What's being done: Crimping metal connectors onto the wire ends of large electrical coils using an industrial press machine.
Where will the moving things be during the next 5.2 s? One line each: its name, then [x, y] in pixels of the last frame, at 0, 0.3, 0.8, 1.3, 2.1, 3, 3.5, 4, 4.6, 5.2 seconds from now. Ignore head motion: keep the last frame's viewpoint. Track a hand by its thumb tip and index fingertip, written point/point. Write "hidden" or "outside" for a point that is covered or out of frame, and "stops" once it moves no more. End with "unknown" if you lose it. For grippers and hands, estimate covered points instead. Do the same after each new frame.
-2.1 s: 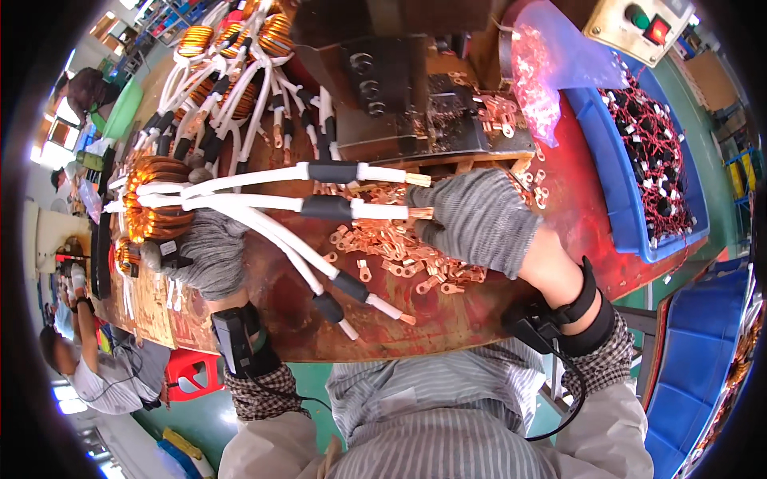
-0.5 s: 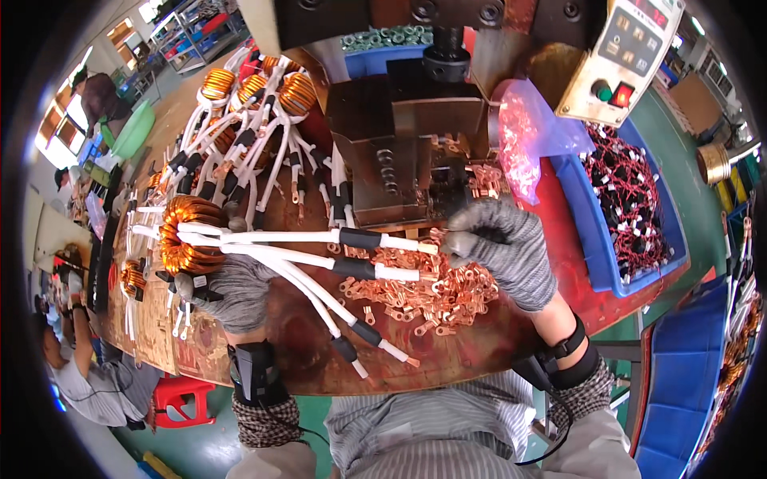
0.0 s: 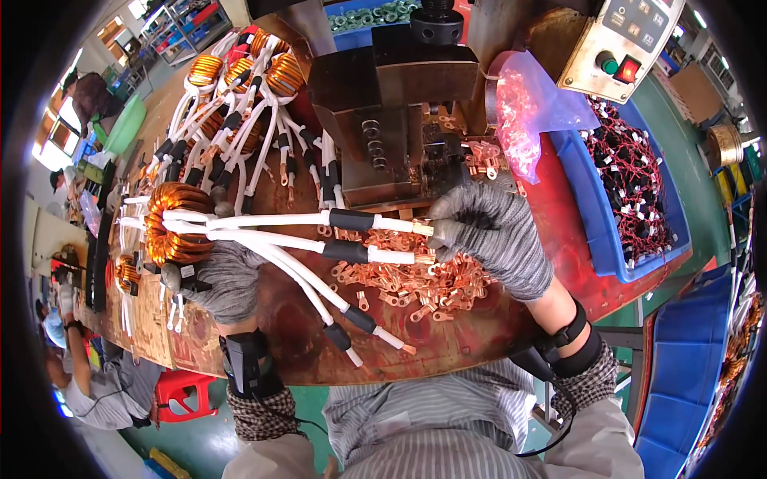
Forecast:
copper coil with white leads: [179, 224] [180, 222] [181, 218] [178, 215] hidden [178, 213] [176, 222] [173, 234] [157, 241] [165, 237]
copper ring lug: [424, 229] [426, 225] [431, 178] [416, 162] [412, 155] [419, 187] [397, 309] [371, 441] [350, 372] [399, 349]
right hand: [442, 228]/[436, 215] [446, 228]/[437, 214] [454, 178]/[448, 167] [434, 156]/[430, 146] [426, 152]/[425, 146] [505, 144]/[506, 136] [367, 377]/[361, 344] [420, 203]/[419, 239] [430, 249]/[429, 231] [426, 260]/[422, 243]

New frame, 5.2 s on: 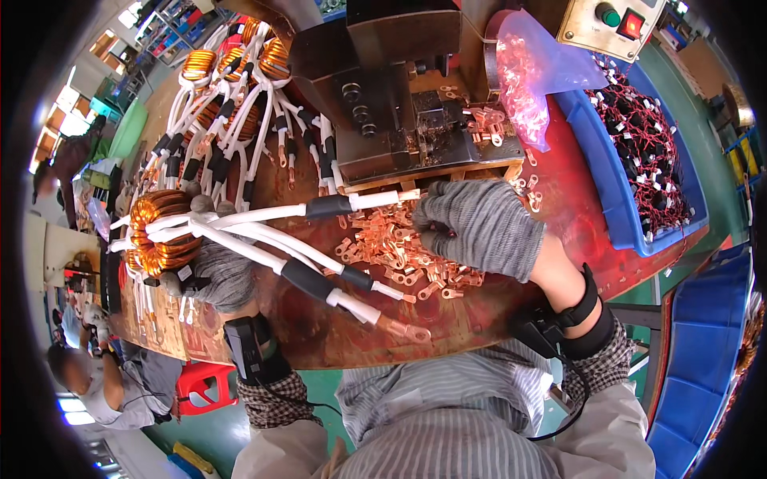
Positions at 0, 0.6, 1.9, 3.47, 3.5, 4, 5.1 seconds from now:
copper coil with white leads: [164, 230] [167, 228] [173, 220] [181, 201] [180, 201] [183, 201] [151, 252]
copper ring lug: [407, 331] [398, 320] [414, 301] [386, 189] [385, 189] [394, 186] [374, 427]
copper ring lug: hidden [444, 185] [420, 188] [410, 124] [389, 127] [397, 129] [433, 370]
left hand: [160, 298]/[165, 202] [165, 281]/[185, 195] [163, 278]/[186, 191] [166, 238]/[195, 179] [166, 238]/[195, 179] [168, 238]/[193, 178] [177, 260]/[186, 242]
right hand: [433, 236]/[428, 218] [464, 191]/[454, 183] [439, 190]/[432, 176] [431, 117]/[430, 110] [434, 115]/[433, 109] [485, 88]/[477, 88] [405, 222]/[390, 176]

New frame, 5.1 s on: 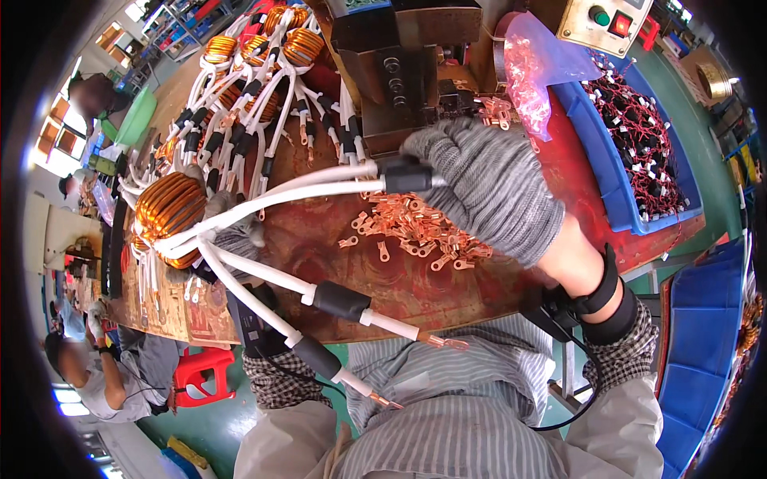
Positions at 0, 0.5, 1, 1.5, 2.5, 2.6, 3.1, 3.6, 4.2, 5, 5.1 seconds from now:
copper coil with white leads: [170, 216] [175, 216] [166, 222] [167, 216] [167, 210] [161, 215] [165, 212] [165, 213] [178, 201] stops
copper ring lug: [385, 401] [387, 397] [389, 393] [374, 392] [343, 409] [343, 414] [341, 419] [340, 415] [391, 350] [376, 305] [373, 305]
copper ring lug: [445, 342] [411, 408] [437, 350] [405, 341] [357, 361] [357, 366] [355, 375] [362, 372] [417, 265] [386, 203] [384, 204]
copper ring lug: hidden hidden hidden hidden [443, 153] [441, 155] [430, 168] [432, 169] [446, 139] [431, 107] [433, 106]
left hand: [195, 226]/[208, 207] [196, 262]/[210, 250] [200, 237]/[213, 216] [193, 243]/[207, 223] [201, 253]/[216, 238] [204, 265]/[219, 250] [187, 231]/[201, 212] [187, 229]/[199, 209] [191, 217]/[206, 196] [170, 260]/[203, 176] [171, 259]/[200, 180]
right hand: [427, 188]/[416, 145] [446, 167]/[453, 149] [459, 119]/[455, 171] [442, 185]/[451, 175] [465, 154]/[460, 150] [463, 157]/[457, 148] [450, 164]/[444, 154] [452, 170]/[448, 157] [467, 137]/[460, 129] [447, 101]/[444, 98] [449, 101]/[448, 100]

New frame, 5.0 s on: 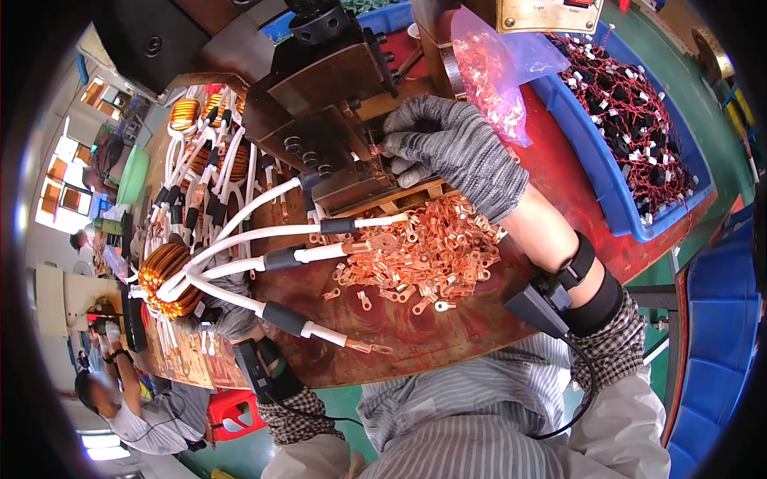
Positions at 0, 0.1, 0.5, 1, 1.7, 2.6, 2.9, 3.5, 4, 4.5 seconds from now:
copper ring lug: [369, 347] [368, 346] [366, 346] [372, 341] [342, 458] [352, 438] [349, 428] [347, 426] [353, 403] [370, 342]
copper ring lug: [364, 245] [364, 245] [361, 245] [368, 241] [397, 412] [392, 364] [382, 347] [377, 345] [378, 301] [378, 239]
copper ring lug: [375, 150] [376, 148] [376, 149] [382, 149] [402, 334] [390, 322] [390, 312] [391, 313] hidden hidden
copper ring lug: hidden hidden hidden hidden hidden hidden hidden [397, 219] [402, 206] [385, 164]
left hand: [175, 332]/[186, 255] [177, 331]/[185, 258] [179, 331]/[183, 262] [175, 326]/[182, 260] [169, 312]/[181, 269] [167, 287]/[173, 263] [177, 270]/[184, 280] [172, 302]/[178, 276] [175, 294]/[181, 268] [174, 328]/[178, 261]
right hand: [390, 140]/[389, 134] [392, 138]/[393, 135] [391, 141]/[394, 137] [456, 79]/[454, 81] [381, 249]/[413, 218] [432, 250]/[433, 235] [410, 248]/[412, 231] [415, 211]/[405, 198] [419, 202]/[404, 189] [403, 151]/[397, 143]

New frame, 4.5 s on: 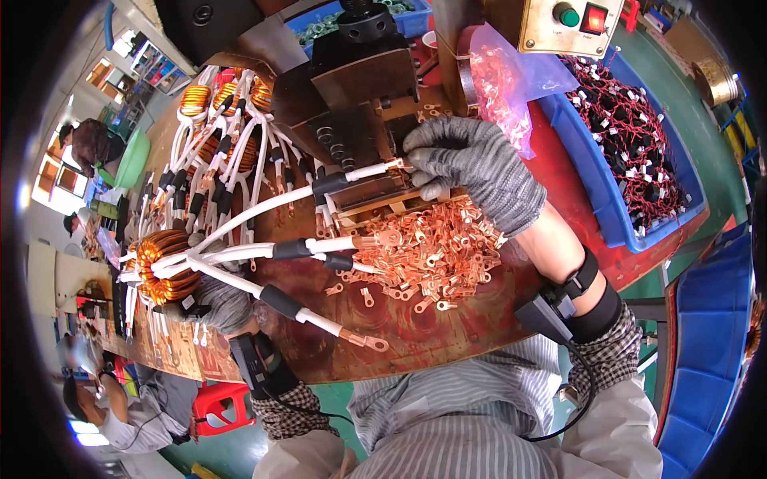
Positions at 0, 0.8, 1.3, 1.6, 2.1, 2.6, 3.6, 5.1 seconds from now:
copper coil with white leads: [167, 265] [165, 263] [164, 265] [165, 265] [164, 273] [149, 316] [164, 203] [164, 203]
copper coil with white leads: hidden hidden hidden hidden hidden hidden [149, 292] [228, 467]
copper ring lug: [366, 341] [336, 326] [335, 326] [340, 327] [341, 385] [406, 429] hidden hidden
copper ring lug: [379, 239] [349, 223] [349, 223] [352, 224] [360, 274] [427, 344] hidden hidden
copper ring lug: [398, 164] [391, 151] [390, 151] [385, 151] [399, 176] hidden hidden hidden
left hand: [168, 317]/[177, 249] [161, 308]/[166, 248] [161, 307]/[167, 247] [162, 309]/[166, 249] [173, 306]/[182, 249] [153, 361]/[154, 287] [149, 303]/[133, 300] [162, 463]/[142, 463]
right hand: [416, 154]/[411, 146] [405, 142]/[404, 138] [410, 134]/[410, 133] [459, 95]/[456, 100] [423, 166]/[426, 141] [409, 309]/[418, 294] [211, 139]/[247, 122] [292, 432]/[282, 399]

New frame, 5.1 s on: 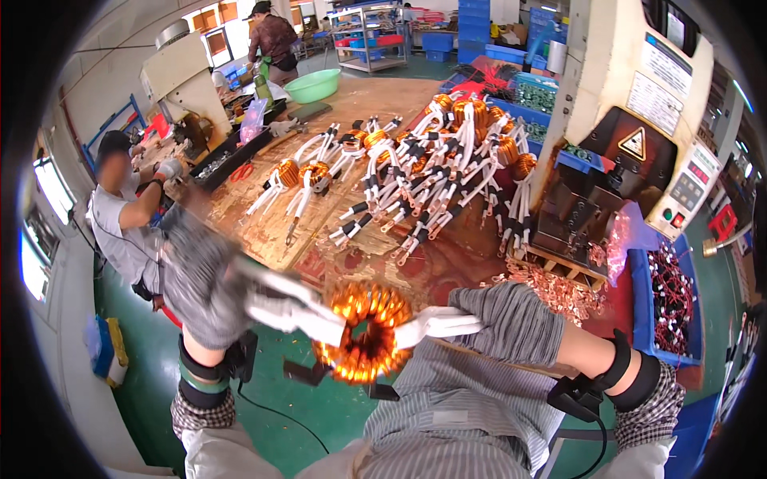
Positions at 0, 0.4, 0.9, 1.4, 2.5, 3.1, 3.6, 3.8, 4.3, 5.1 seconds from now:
copper coil with white leads: [363, 332] [415, 219] [456, 210] [472, 190] [375, 193] [284, 228] [278, 229] [285, 226] [471, 189] [424, 179]
left hand: [242, 273]/[225, 247] [380, 334]/[417, 229] [387, 229]/[458, 201] [392, 207]/[450, 175] [378, 222]/[400, 193] [257, 267]/[306, 197] [244, 262]/[278, 210] [257, 256]/[290, 206] [406, 208]/[468, 180] [398, 195]/[434, 168]
right hand: [457, 337]/[462, 312] [490, 294]/[493, 267] [554, 317]/[537, 323] [568, 280]/[560, 280] [565, 293]/[566, 278] [415, 195]/[424, 142] [392, 179]/[400, 157] [432, 203]/[429, 206] [590, 251]/[578, 273] [563, 292]/[560, 287]

